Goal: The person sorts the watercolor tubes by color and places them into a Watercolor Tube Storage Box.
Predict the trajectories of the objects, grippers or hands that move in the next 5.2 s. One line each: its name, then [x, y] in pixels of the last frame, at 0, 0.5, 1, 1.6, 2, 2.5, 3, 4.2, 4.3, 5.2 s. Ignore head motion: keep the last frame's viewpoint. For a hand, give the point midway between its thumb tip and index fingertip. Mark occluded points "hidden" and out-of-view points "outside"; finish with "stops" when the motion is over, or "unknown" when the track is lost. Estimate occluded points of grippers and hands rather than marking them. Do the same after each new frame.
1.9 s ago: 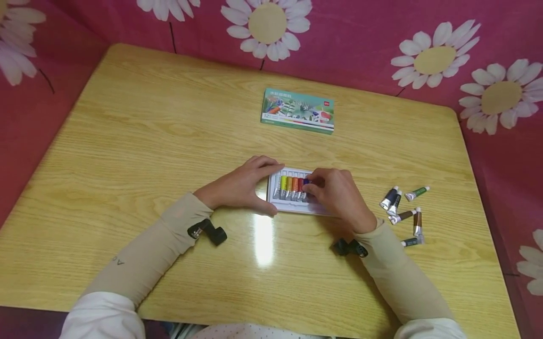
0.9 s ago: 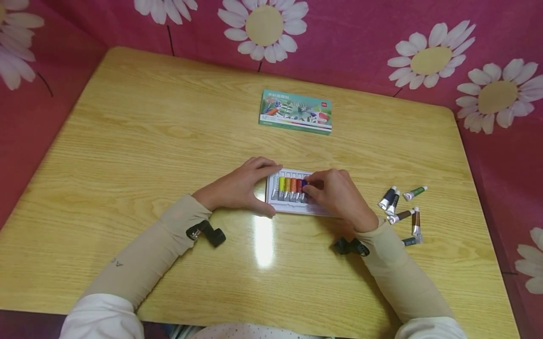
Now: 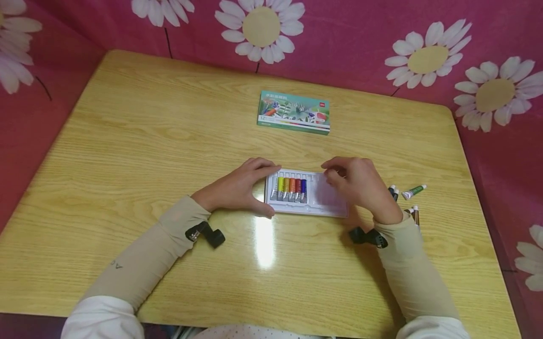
right hand: [326, 171] [349, 162] [362, 158] [375, 170] [379, 185] [382, 189] [385, 190] [386, 185] stops

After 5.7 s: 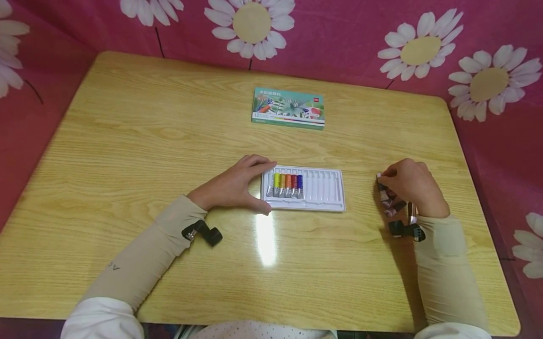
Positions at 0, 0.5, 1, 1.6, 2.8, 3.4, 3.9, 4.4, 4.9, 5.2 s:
dark blue paint tube: [382, 186] [383, 188] [382, 187] [371, 183] [362, 181] [359, 182] [361, 180] [348, 178] [327, 180] [320, 180]
right hand: [379, 179] [378, 180] [375, 182] [366, 174] [357, 172] [353, 174] [352, 174] [340, 172] [325, 174] [320, 171]

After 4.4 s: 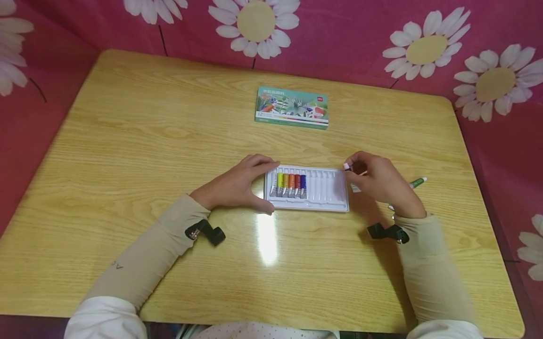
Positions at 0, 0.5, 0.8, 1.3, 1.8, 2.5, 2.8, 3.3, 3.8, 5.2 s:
dark blue paint tube: [351, 178] [330, 180] [323, 180] [315, 182] [310, 184] stops
right hand: [344, 172] [328, 174] [324, 171] [315, 174] [313, 176] [311, 177] [312, 178] [311, 179] [311, 180] [364, 162]

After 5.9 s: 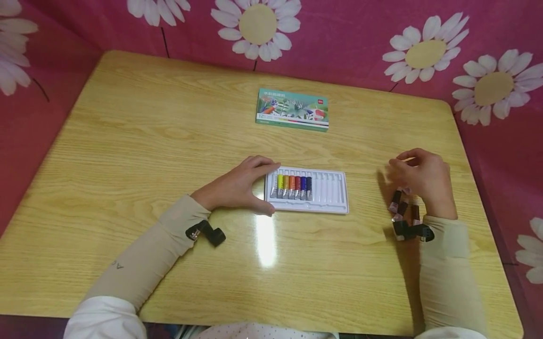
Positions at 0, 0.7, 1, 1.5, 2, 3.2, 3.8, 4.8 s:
green paint tube: [413, 186] [413, 186] [411, 189] [410, 188] [409, 183] [381, 169] [360, 169] [326, 179]
right hand: [393, 160] [408, 174] [410, 179] [407, 179] [404, 176] [376, 162] [355, 163] [326, 172]

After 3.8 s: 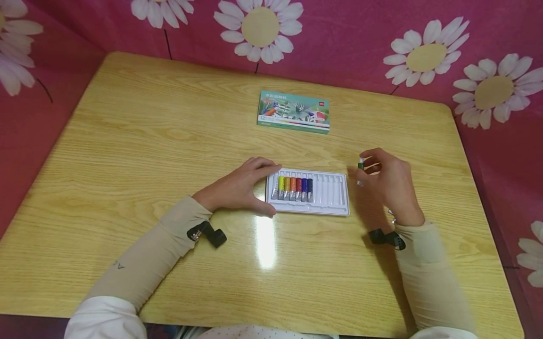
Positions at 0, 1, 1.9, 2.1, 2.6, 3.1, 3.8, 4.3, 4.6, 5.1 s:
green paint tube: [361, 171] [327, 181] [316, 186] stops
right hand: [356, 165] [327, 174] [316, 181] [317, 182] [316, 183] [318, 180] [343, 172] [363, 181] [375, 188] [394, 206]

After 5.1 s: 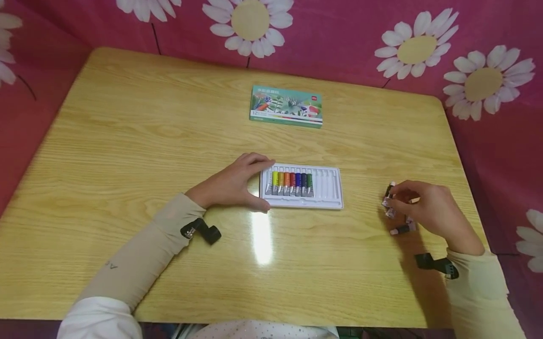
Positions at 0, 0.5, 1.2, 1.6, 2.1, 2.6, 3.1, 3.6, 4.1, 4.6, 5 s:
dark teal paint tube: [403, 229] [404, 229] [399, 226] [388, 214] [368, 203] [350, 193] [330, 180] [316, 180] stops
right hand: [387, 199] [395, 224] [394, 227] [382, 215] [365, 205] [347, 196] [328, 180] [317, 176] stops

